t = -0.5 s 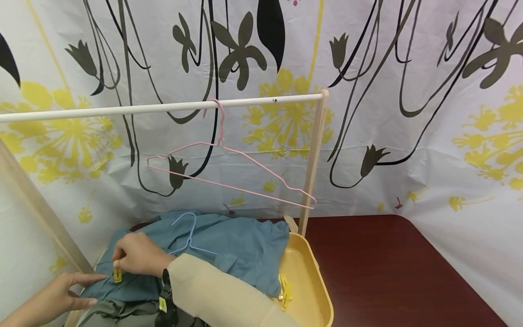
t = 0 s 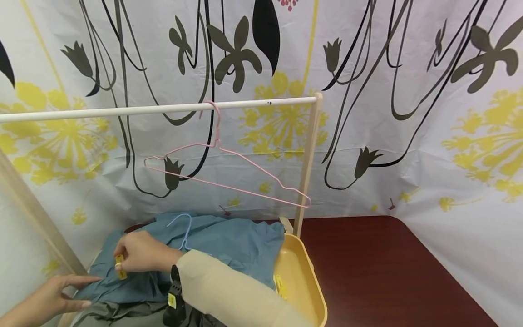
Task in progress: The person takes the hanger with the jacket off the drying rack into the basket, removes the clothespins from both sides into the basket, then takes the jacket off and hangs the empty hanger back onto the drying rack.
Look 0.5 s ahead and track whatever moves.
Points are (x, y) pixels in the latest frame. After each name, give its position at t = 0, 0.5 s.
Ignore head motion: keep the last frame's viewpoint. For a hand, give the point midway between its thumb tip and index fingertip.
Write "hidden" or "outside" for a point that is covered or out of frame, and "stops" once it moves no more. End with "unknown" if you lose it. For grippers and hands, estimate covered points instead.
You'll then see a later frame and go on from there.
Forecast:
right hand: (118, 264) (128, 256)

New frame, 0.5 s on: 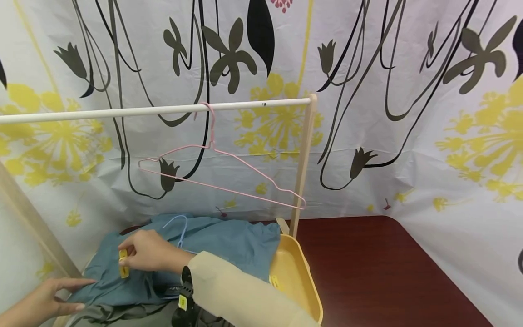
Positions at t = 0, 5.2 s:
yellow clothespin: (123, 263) (279, 280)
right hand: (122, 258) (288, 275)

